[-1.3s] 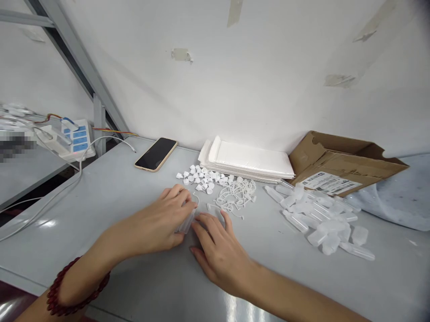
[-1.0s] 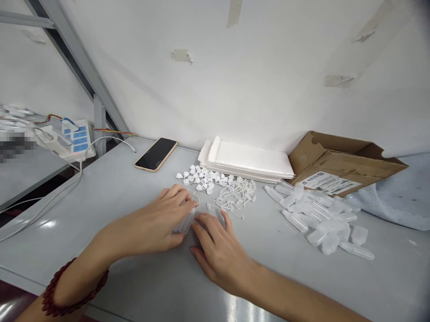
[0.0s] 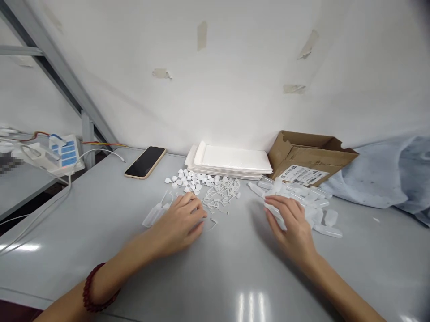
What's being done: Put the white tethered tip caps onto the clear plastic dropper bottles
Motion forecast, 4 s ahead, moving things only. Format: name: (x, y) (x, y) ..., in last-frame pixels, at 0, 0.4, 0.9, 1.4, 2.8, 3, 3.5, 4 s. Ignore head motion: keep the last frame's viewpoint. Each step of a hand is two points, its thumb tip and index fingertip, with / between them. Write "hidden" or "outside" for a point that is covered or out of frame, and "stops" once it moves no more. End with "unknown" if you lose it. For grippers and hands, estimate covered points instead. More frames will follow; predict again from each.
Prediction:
clear plastic dropper bottle: hidden hidden (258, 198) (240, 219) (234, 244) (231, 249) (231, 247) (232, 244)
white tethered tip cap: hidden hidden (218, 228) (210, 220) (218, 229) (220, 230) (225, 223) (231, 219)
left hand: (201, 221)/(206, 222) (206, 227)/(213, 234) (215, 229)/(220, 235) (216, 218)/(216, 216) (228, 236)/(230, 238) (229, 240)/(229, 246) (225, 239)/(229, 228) (232, 254)/(236, 234)
right hand: (269, 211)/(262, 205) (268, 206)/(262, 198) (251, 204)/(252, 198) (251, 228)/(250, 232) (232, 253)/(235, 234) (229, 259)/(224, 231) (229, 252)/(224, 232) (229, 245)/(227, 233)

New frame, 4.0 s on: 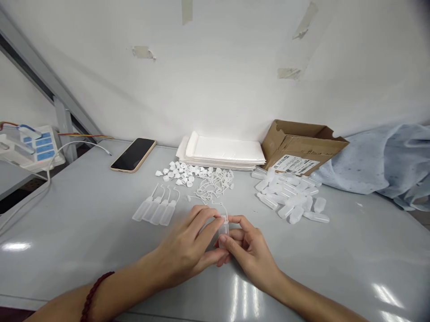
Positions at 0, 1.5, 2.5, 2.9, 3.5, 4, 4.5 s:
clear plastic dropper bottle: (224, 233) (176, 213) (178, 213) (178, 215) (177, 215) (176, 214) (178, 209)
white tethered tip cap: (222, 209) (182, 193) stops
left hand: (223, 243)/(227, 224) (177, 220)/(190, 206) (175, 221)/(184, 208) (177, 223)/(185, 208) (174, 225)/(183, 208) (174, 226)/(185, 207) (178, 221)/(184, 202)
right hand: (220, 235)/(219, 223) (191, 224)/(185, 212) (188, 230)/(183, 213) (188, 231)/(183, 214) (186, 233)/(181, 219) stops

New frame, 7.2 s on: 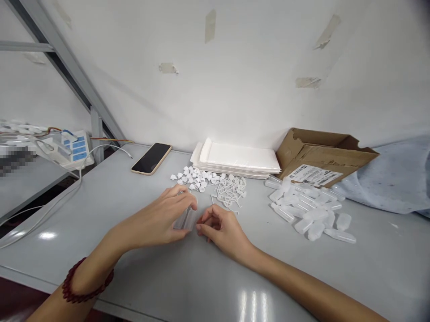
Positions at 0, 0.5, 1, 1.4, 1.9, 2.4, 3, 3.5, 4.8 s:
clear plastic dropper bottle: hidden hidden hidden hidden (285, 207) (283, 212) (264, 225) (253, 240) (256, 247)
white tethered tip cap: hidden hidden hidden hidden hidden hidden (239, 211) (250, 225) (252, 215)
left hand: (184, 227)/(193, 216) (184, 226)/(190, 218) (187, 230)/(189, 215) (190, 198)/(185, 201) (218, 207)/(219, 212) (210, 202)/(209, 210) (234, 217)/(232, 217) (245, 231)/(248, 233) (253, 266)/(260, 231)
right hand: (197, 226)/(203, 224) (195, 231)/(198, 228) (197, 230)/(199, 229) (224, 210)/(228, 214) (282, 207)/(275, 203) (281, 210)/(276, 206) (263, 228)/(261, 218) (253, 246)/(253, 234) (258, 236)/(247, 227)

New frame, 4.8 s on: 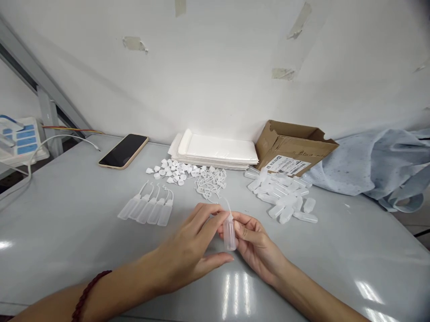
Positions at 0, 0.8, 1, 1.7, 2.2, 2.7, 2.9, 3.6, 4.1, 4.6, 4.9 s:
clear plastic dropper bottle: (229, 234) (204, 225) (185, 213) (172, 213) (173, 214) (172, 217) (172, 217) (172, 215) hidden hidden hidden
white tethered tip cap: (227, 205) (212, 207) hidden hidden hidden hidden hidden hidden hidden hidden hidden
left hand: (226, 252)/(233, 219) (196, 229)/(214, 219) (184, 222)/(195, 205) (178, 221)/(182, 208) (173, 223)/(180, 210) (169, 227)/(176, 211) (171, 227)/(176, 212) (175, 229)/(179, 208) (197, 232)/(198, 206) (217, 233)/(213, 207) (218, 229)/(212, 203)
right hand: (232, 223)/(223, 216) (223, 227)/(217, 216) (211, 231)/(204, 213) (179, 220)/(175, 203) (181, 218)/(177, 205) (182, 219)/(177, 207) (180, 222)/(176, 207) (180, 222)/(177, 208) (209, 217)/(204, 206) (246, 224)/(239, 198) (256, 276)/(245, 191)

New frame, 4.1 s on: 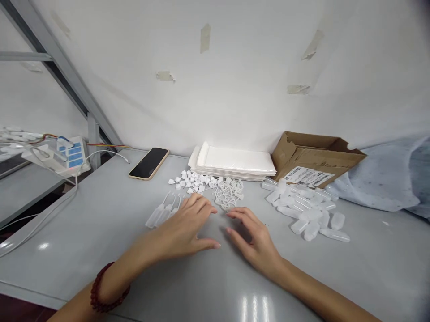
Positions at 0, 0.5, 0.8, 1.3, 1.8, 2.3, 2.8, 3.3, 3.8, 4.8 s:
clear plastic dropper bottle: hidden hidden hidden hidden (312, 222) (310, 218) (274, 224) (264, 232) (256, 236) (253, 246)
white tethered tip cap: hidden hidden hidden hidden hidden hidden (235, 216) (234, 219) (240, 234) (240, 251)
left hand: (220, 244)/(218, 217) (238, 247)/(232, 219) (239, 243)/(231, 215) (238, 239)/(232, 216) (233, 233)/(233, 214) (233, 228)/(235, 215) (225, 226)/(232, 224) (240, 243)/(238, 222) (237, 226)/(236, 226) (245, 238)/(249, 247)
right hand: (230, 229)/(225, 217) (270, 239)/(260, 211) (286, 297)/(266, 204) (278, 268)/(274, 201) (319, 228)/(297, 219) (312, 218)/(297, 211) (276, 229)/(268, 218) (265, 237)/(257, 225) (258, 242)/(249, 230) (250, 257)/(246, 235)

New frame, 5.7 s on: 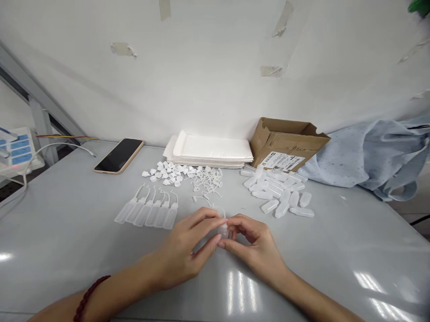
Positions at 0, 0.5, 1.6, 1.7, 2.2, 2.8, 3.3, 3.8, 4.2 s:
clear plastic dropper bottle: (224, 233) (225, 231) (182, 191) (179, 186) (176, 188) (184, 197) (191, 205) (194, 208) (189, 216)
white tethered tip cap: (222, 216) (230, 207) (180, 174) (176, 169) (174, 170) (185, 178) (191, 185) (198, 188) (192, 196)
left hand: (214, 233)/(228, 223) (222, 248)/(230, 222) (191, 199)/(182, 175) (187, 195)/(177, 172) (186, 198)/(178, 175) (193, 206)/(189, 182) (196, 217)/(196, 193) (197, 220)/(198, 194) (187, 219)/(194, 209)
right hand: (218, 241)/(219, 229) (221, 236)/(225, 224) (195, 218)/(189, 209) (194, 206)/(189, 199) (212, 181)/(207, 183) (226, 182)/(220, 184) (217, 198)/(208, 191) (195, 193)/(187, 197) (190, 203)/(183, 207)

